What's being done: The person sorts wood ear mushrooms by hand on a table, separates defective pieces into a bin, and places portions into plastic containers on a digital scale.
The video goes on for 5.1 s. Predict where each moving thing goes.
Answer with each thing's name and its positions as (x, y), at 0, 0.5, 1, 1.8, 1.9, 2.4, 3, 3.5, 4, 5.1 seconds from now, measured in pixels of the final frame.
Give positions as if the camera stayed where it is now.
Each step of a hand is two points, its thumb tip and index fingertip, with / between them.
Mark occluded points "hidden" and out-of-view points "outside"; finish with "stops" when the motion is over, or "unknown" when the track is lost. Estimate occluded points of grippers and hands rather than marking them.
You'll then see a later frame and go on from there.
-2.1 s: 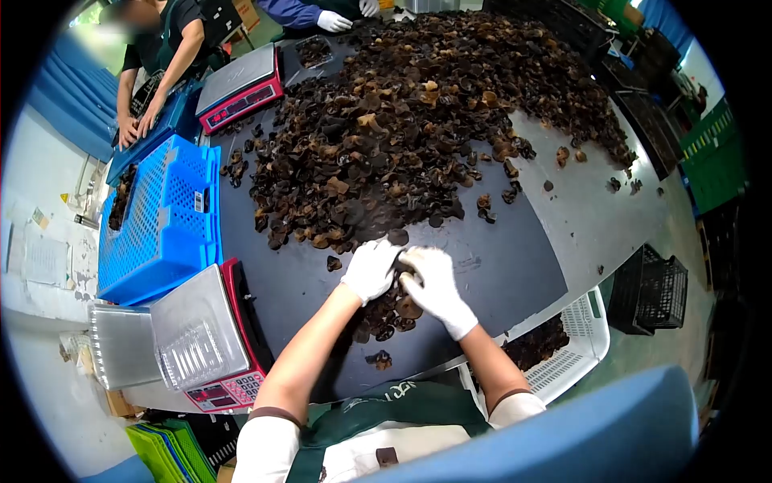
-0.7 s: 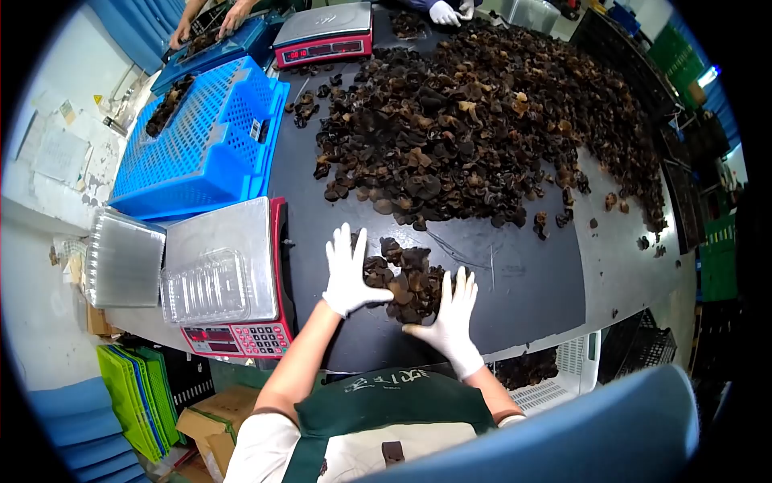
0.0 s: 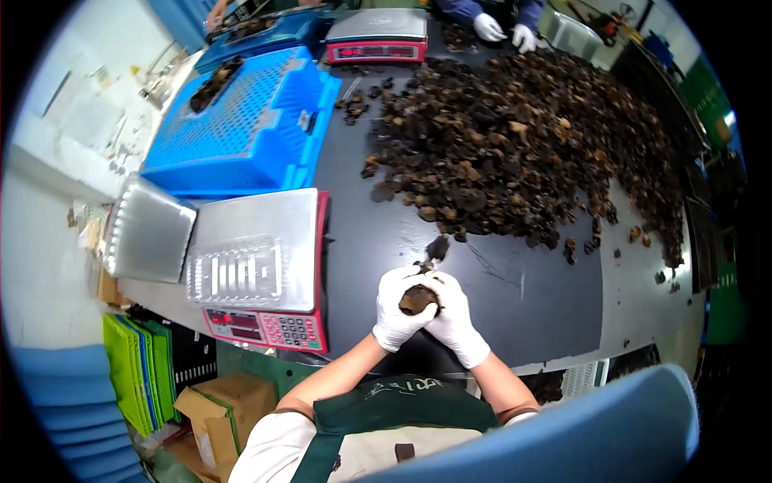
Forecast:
portion of wood ear mushrooms: (419, 297) (218, 267) (231, 267) (244, 265) (244, 265) (244, 265) (244, 265) (223, 269) (203, 277) (234, 268)
left hand: (432, 305)/(421, 277) (225, 275)/(205, 247) (215, 306)/(199, 250) (223, 293)/(182, 247) (252, 302)/(226, 271) (447, 234)/(443, 225) (370, 306)/(373, 287) (209, 308)/(188, 287) (164, 309)/(149, 298) (183, 287)/(177, 273)
right hand: (418, 304)/(420, 281) (218, 286)/(207, 252) (234, 292)/(220, 239) (413, 270)/(413, 261) (428, 277)/(429, 270) (489, 301)/(490, 294) (395, 264)/(394, 255) (234, 270)/(225, 254) (419, 253)/(421, 235) (301, 288)/(306, 265)

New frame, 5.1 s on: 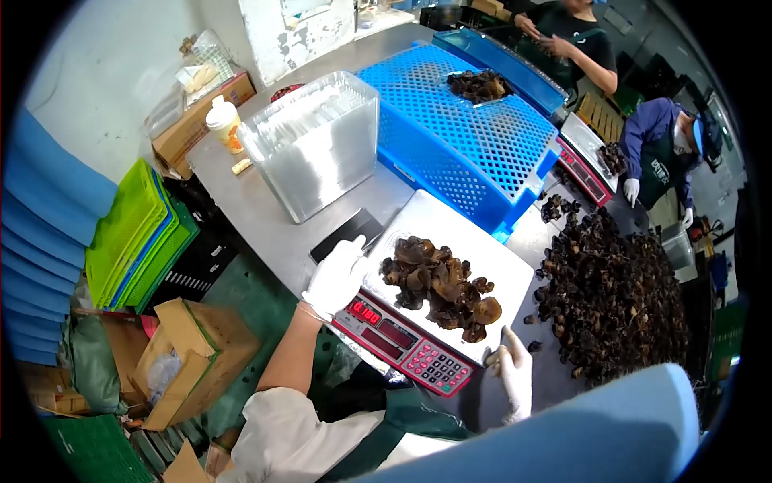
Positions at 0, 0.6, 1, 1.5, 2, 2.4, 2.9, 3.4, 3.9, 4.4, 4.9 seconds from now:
clear plastic tray: (432, 290) (454, 242) (474, 160) (519, 125) stops
clear plastic tray: hidden hidden hidden hidden hidden (370, 124) (469, 295) stops
portion of wood ear mushrooms: (438, 286) (457, 237) (477, 154) (519, 123) stops
left hand: (363, 262)/(362, 240) (389, 229)/(394, 218) (430, 156)/(426, 145) (351, 139)/(349, 121) (295, 118)/(292, 121) (357, 149)/(353, 146) (438, 336)/(451, 335) (442, 342)/(456, 341) (471, 362)/(491, 353) (561, 316)/(567, 295) (542, 394)/(555, 386)
right hand: (501, 349)/(504, 330) (525, 282)/(523, 261) (530, 201)/(524, 196) (564, 332)/(562, 322) (552, 403)/(552, 395) (529, 363)/(551, 354) (530, 359)/(532, 357) (534, 316)/(538, 300) (598, 337)/(606, 333) (600, 398)/(603, 396) (547, 418)/(562, 405)

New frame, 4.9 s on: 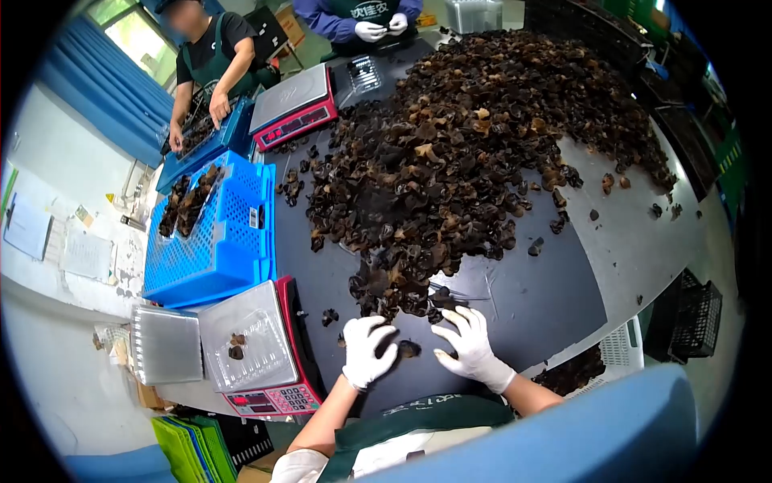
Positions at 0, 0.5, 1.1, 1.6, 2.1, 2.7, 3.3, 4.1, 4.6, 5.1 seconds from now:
portion of wood ear mushrooms: hidden hidden hidden hidden (380, 342) (386, 353) (409, 348) (375, 360) (375, 360) (407, 349)
ragged brown mushroom clump: hidden hidden hidden hidden hidden hidden hidden (330, 352) (509, 365) hidden
left hand: (393, 345)/(392, 329) (376, 360)/(371, 349) (370, 361)/(364, 353) (382, 304)/(379, 293) (356, 360)/(348, 345) (345, 356)/(340, 343) (379, 307)/(375, 298) (326, 357)/(326, 345) (388, 336)/(384, 325) (384, 339)/(391, 325)
right hand: (438, 352)/(436, 329) (407, 363)/(399, 346) (398, 366)/(388, 357) (550, 348)/(559, 328) (393, 362)/(390, 340) (408, 382)/(398, 367) (463, 358)/(464, 335) (359, 316)/(351, 315) (539, 340)/(507, 343) (429, 365)/(434, 339)

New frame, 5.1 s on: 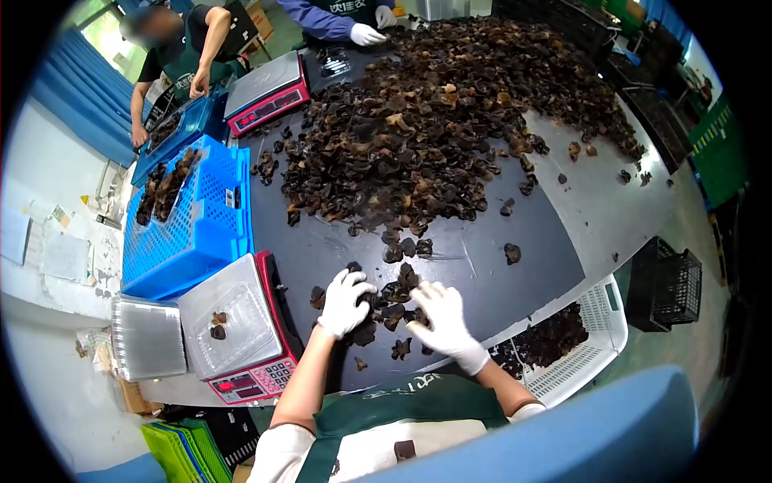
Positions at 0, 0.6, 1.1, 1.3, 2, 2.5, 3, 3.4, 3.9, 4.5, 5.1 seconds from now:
portion of wood ear mushrooms: (390, 308) (363, 319) (368, 314) (363, 311) (378, 312) (362, 315) (387, 284) (282, 291) (224, 332) stops
left hand: (365, 304)/(372, 289) (348, 317)/(346, 302) (370, 357)/(317, 323) (367, 338)/(319, 291) (333, 302)/(312, 287) (387, 339)/(356, 306) (339, 305)/(336, 301) (176, 339)/(177, 330) (207, 339)/(200, 324) (218, 390)/(215, 387) (288, 402)/(289, 392)
right hand: (413, 323)/(416, 295) (384, 329)/(372, 308) (412, 361)/(408, 309) (384, 350)/(376, 293) (442, 365)/(447, 318) (369, 319)/(339, 278) (386, 250)/(381, 250) (283, 261)/(274, 270) (227, 347)/(208, 324) (285, 337)/(277, 326) (347, 334)/(341, 333)

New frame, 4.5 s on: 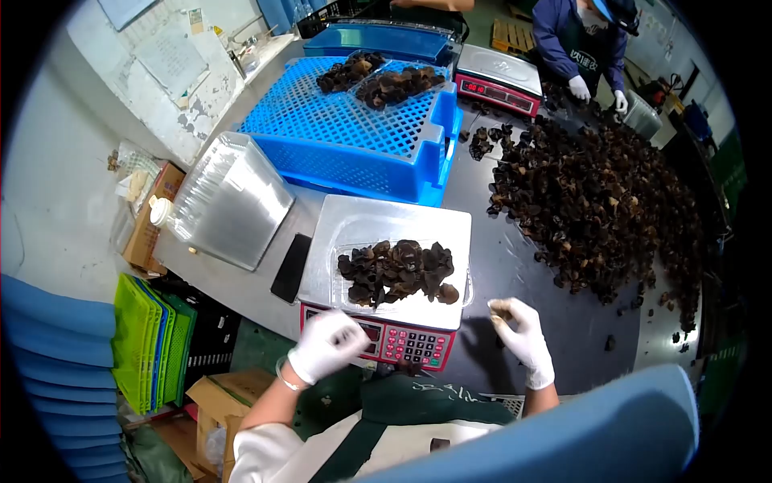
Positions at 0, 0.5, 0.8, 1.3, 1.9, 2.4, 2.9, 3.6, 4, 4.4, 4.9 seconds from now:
left hand: (360, 337)/(356, 331) (404, 376)/(408, 366) (401, 380)/(409, 375) (383, 371)/(396, 371) (344, 304)/(353, 276) (361, 309)/(361, 299) (458, 340)/(466, 330) (580, 292)/(586, 277) (573, 340)/(575, 337) (524, 346)/(531, 336) (398, 269)/(405, 248)
right hand: (494, 320)/(492, 307) (506, 340)/(504, 337) (482, 309)/(481, 305) (365, 300)/(364, 297) (571, 338)/(573, 336) (540, 363)/(549, 347) (523, 342)/(521, 333) (606, 339)/(611, 333) (623, 309)/(629, 305) (590, 293)/(591, 286) (425, 299)/(419, 260)

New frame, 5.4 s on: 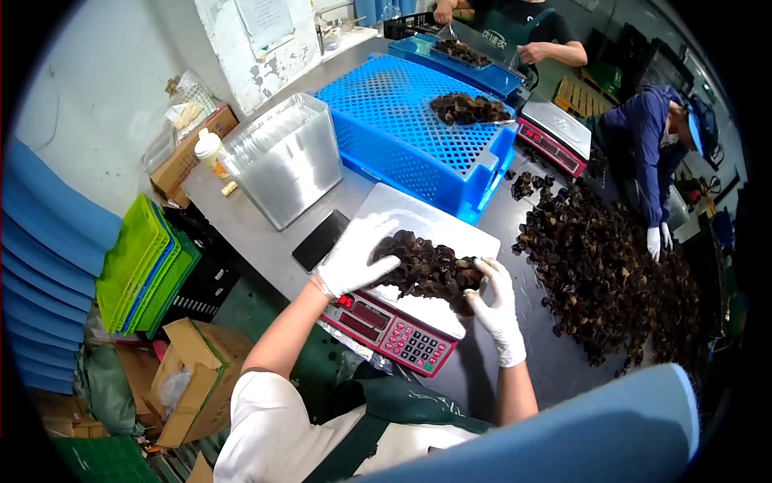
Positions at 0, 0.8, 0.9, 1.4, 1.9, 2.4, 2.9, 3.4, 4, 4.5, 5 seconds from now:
clear plastic tray: (421, 270) (421, 270) (421, 270) (421, 270) (421, 270) (421, 270) (425, 267) (464, 169) (480, 126) (450, 97) (450, 97)
portion of wood ear mushrooms: (425, 269) (443, 274) (437, 270) (437, 270) (448, 278) (428, 271) (428, 266) (464, 164) (479, 124) (450, 96) (450, 96)
left hand: (393, 262)/(396, 221) (421, 303)/(432, 241) (415, 294)/(420, 229) (400, 271)/(398, 222) (428, 295)/(442, 257) (364, 220)/(370, 199) (365, 268)/(370, 252) (413, 171)/(411, 154) (450, 139)/(445, 119) (338, 134)/(337, 109) (253, 153)/(250, 157)
right hand: (468, 295)/(479, 264) (570, 319)/(558, 311) (593, 350)/(581, 343) (592, 385)/(591, 376) (479, 280)/(486, 271) (556, 340)/(564, 332) (482, 296)/(485, 282) (520, 183)/(518, 177) (521, 128)/(523, 126) (496, 176)/(496, 163) (551, 368)/(553, 360)

